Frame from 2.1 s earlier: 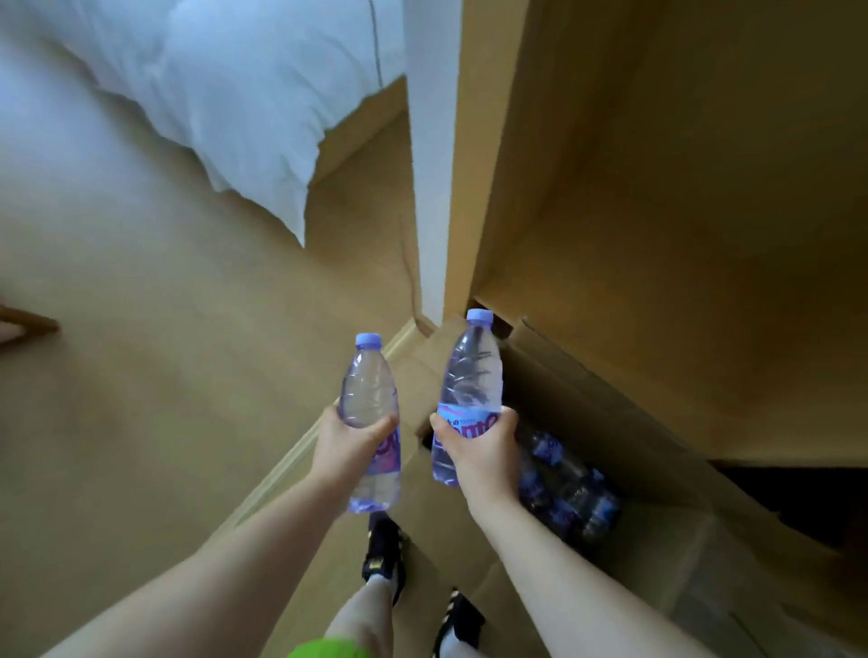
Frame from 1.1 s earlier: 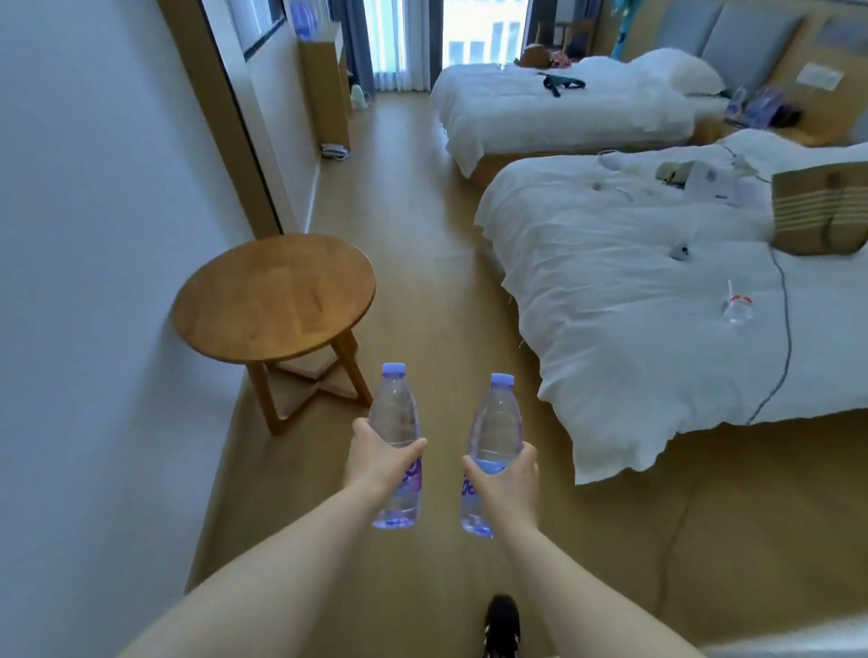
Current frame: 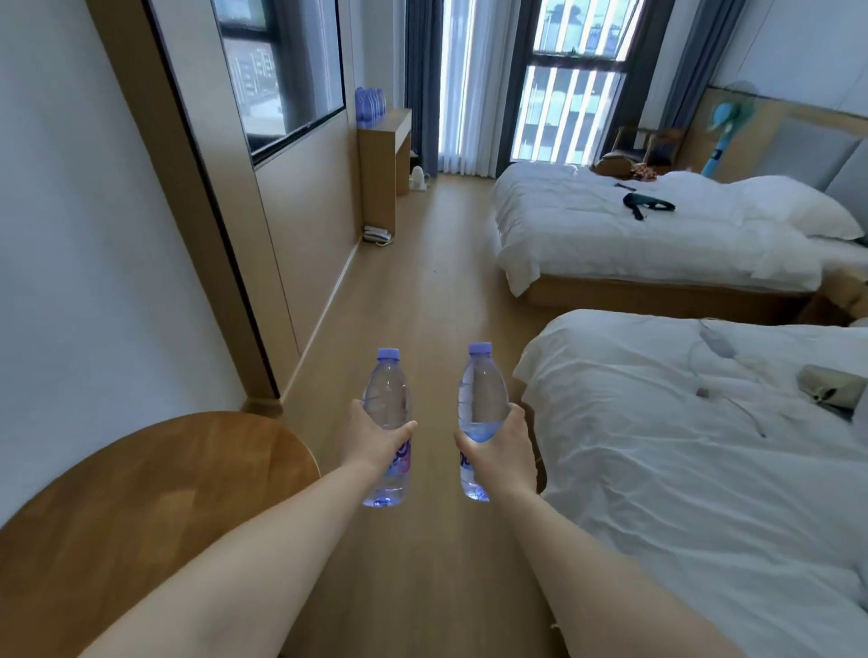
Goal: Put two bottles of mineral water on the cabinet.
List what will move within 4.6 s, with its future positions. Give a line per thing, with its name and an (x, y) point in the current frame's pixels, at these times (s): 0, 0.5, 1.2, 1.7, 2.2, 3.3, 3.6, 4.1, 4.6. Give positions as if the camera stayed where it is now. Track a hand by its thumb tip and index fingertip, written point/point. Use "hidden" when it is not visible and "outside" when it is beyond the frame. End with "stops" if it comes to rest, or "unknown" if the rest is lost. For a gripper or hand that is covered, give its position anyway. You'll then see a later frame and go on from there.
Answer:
clear water bottle with blue cap: (387, 427) (443, 285) (440, 207) (439, 172) (442, 148) (434, 119) (425, 114) (407, 107) (395, 105)
clear water bottle with blue cap: (481, 422) (492, 288) (471, 205) (464, 174) (466, 147) (451, 121) (441, 111) (419, 105) (400, 104)
left hand: (417, 421)/(379, 409) (461, 285)/(437, 276) (451, 206)/(433, 203) (447, 171)/(433, 170) (450, 148)/(437, 146) (440, 118)/(430, 119) (430, 112)/(420, 113) (411, 105)/(402, 107) (400, 103)/(391, 107)
right hand: (454, 428)/(496, 407) (474, 288)/(501, 280) (460, 205)/(476, 205) (454, 172)/(469, 174) (459, 147)/(471, 148) (447, 121)/(453, 121) (437, 113)/(442, 109) (416, 106)/(420, 105) (400, 106)/(401, 104)

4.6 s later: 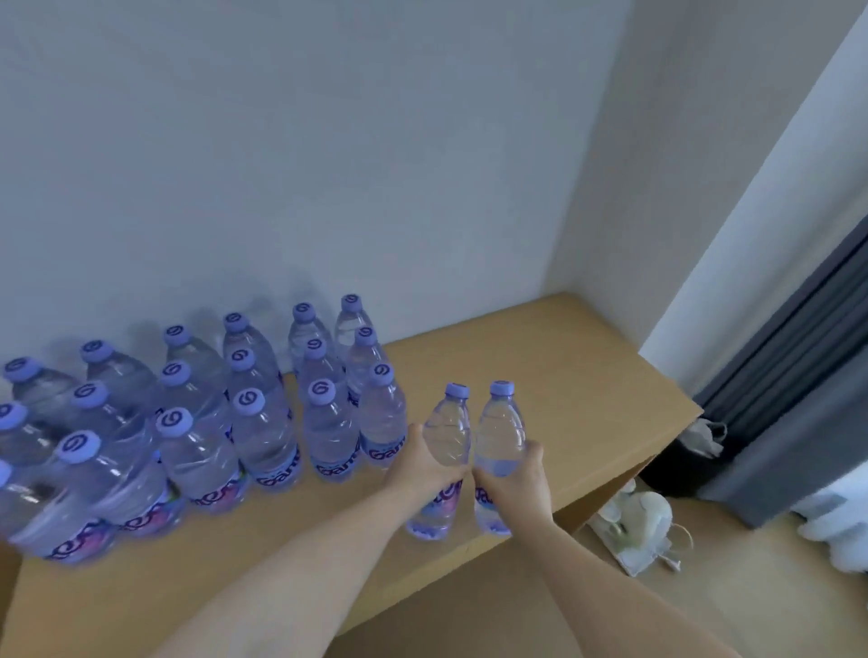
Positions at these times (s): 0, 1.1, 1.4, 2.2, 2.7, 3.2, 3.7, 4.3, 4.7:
clear water bottle with blue cap: (443, 459) (412, 332) (399, 329) (401, 334) (406, 326) (404, 325) (405, 328) (399, 324) (397, 327)
clear water bottle with blue cap: (498, 456) (450, 321) (436, 316) stops
left hand: (475, 467)/(438, 436) (418, 343)/(416, 334) (414, 337)/(390, 336) (410, 340)/(392, 347) (411, 334)/(410, 329) (405, 342)/(408, 335) (414, 372)/(422, 367) (414, 319)/(402, 328) (413, 322)/(379, 327)
right hand: (476, 471)/(508, 454) (453, 340)/(459, 329) (440, 334)/(437, 318) (440, 340)/(444, 329) (439, 341)/(445, 328) (442, 339)/(446, 328) (437, 333)/(442, 311) (431, 328)/(442, 319) (431, 326)/(434, 316)

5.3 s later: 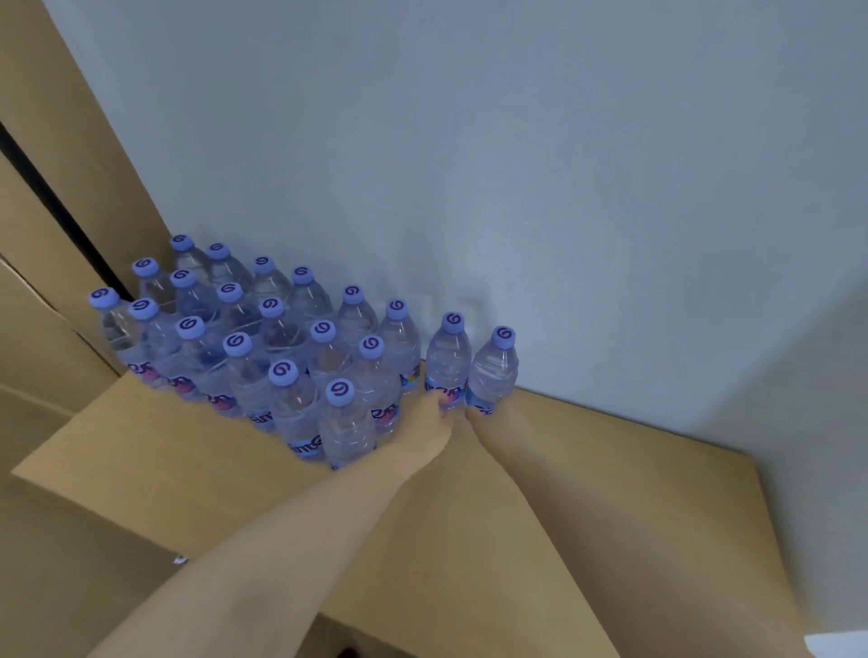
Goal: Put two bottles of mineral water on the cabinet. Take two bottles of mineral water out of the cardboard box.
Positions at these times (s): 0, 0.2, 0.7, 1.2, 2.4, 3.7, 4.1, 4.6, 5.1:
left hand: (441, 412)/(450, 407) (421, 450)/(431, 449) (163, 522)/(180, 507) outside outside outside outside outside outside
right hand: (475, 411)/(489, 419) (442, 452)/(453, 442) (170, 522)/(190, 510) outside outside outside outside outside outside

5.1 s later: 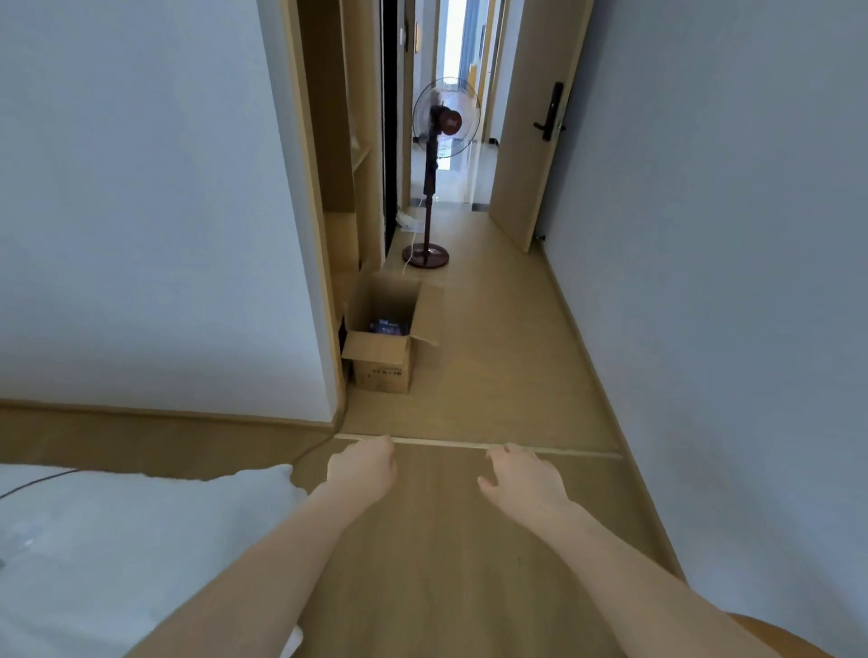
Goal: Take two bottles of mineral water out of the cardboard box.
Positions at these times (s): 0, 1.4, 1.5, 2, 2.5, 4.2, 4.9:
clear water bottle with blue cap: hidden hidden hidden (397, 285) (397, 285) (387, 347) (388, 344)
left hand: (383, 453)/(384, 457) (411, 220)/(409, 225) (408, 216)/(406, 221) (391, 230)/(389, 237) (389, 250)/(394, 247) (397, 359)/(397, 367) (392, 350)/(395, 363)
right hand: (479, 470)/(489, 450) (442, 226)/(444, 225) (439, 218)/(441, 217) (424, 214)/(421, 216) (409, 231)/(413, 231) (396, 349)/(385, 347) (398, 346)/(391, 349)

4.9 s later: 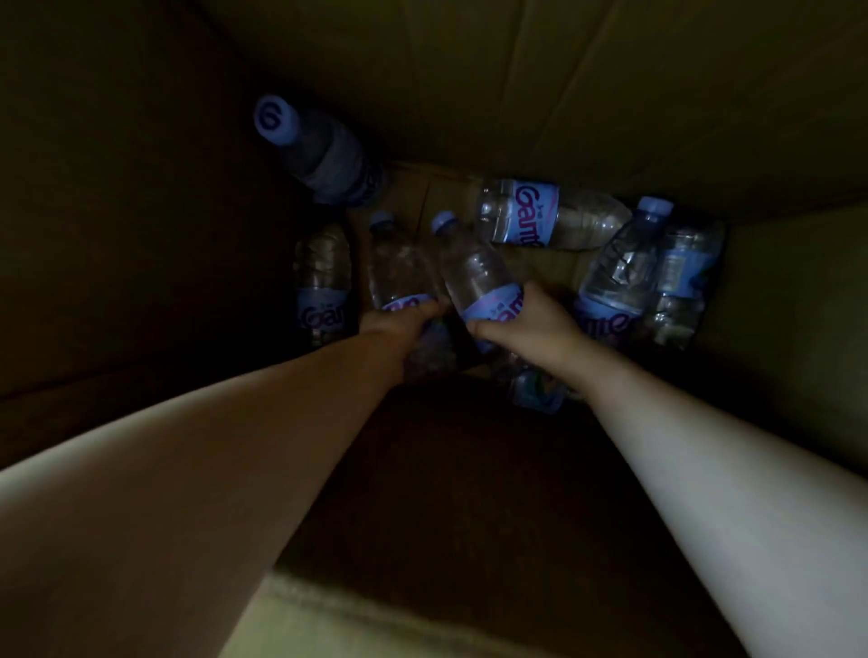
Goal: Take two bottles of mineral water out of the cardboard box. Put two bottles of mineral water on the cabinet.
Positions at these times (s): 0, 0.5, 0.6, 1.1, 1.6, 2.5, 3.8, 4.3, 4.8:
clear water bottle with blue cap: (407, 292) (337, 333) (267, 339) hidden hidden hidden hidden hidden hidden
clear water bottle with blue cap: (481, 285) (421, 374) (309, 480) hidden hidden hidden hidden hidden hidden
left hand: (449, 301)/(414, 310) (338, 359)/(319, 376) (168, 438)/(216, 414) unknown
right hand: (465, 330)/(489, 298) (386, 449)/(442, 368) (288, 577)/(379, 427) unknown

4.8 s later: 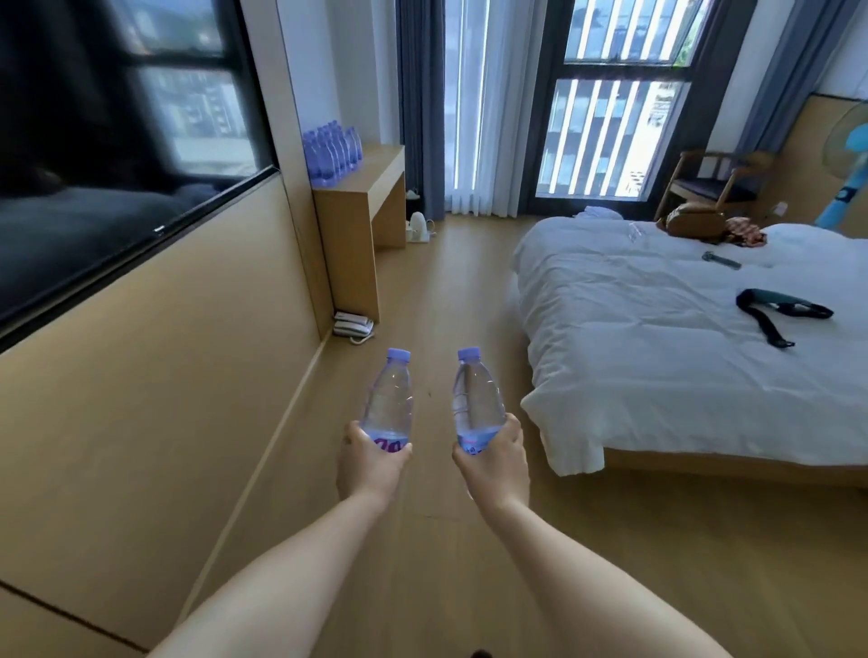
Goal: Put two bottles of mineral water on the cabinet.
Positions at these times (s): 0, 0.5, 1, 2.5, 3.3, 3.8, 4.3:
clear water bottle with blue cap: (388, 422) (418, 309) (425, 231) (414, 157) (370, 148) (355, 144) (347, 144)
clear water bottle with blue cap: (479, 421) (471, 304) (463, 226) (435, 148) (384, 142) (362, 139) (353, 142)
left hand: (410, 441)/(368, 429) (436, 318)/(407, 316) (437, 238)/(417, 236) (421, 160)/(411, 159) (378, 148)/(369, 151) (363, 147)/(357, 145) (355, 148)/(347, 144)
right hand: (456, 440)/(505, 412) (459, 317)/(486, 301) (453, 232)/(470, 225) (433, 153)/(437, 148) (384, 145)/(386, 143) (366, 140)/(362, 141) (359, 146)/(354, 142)

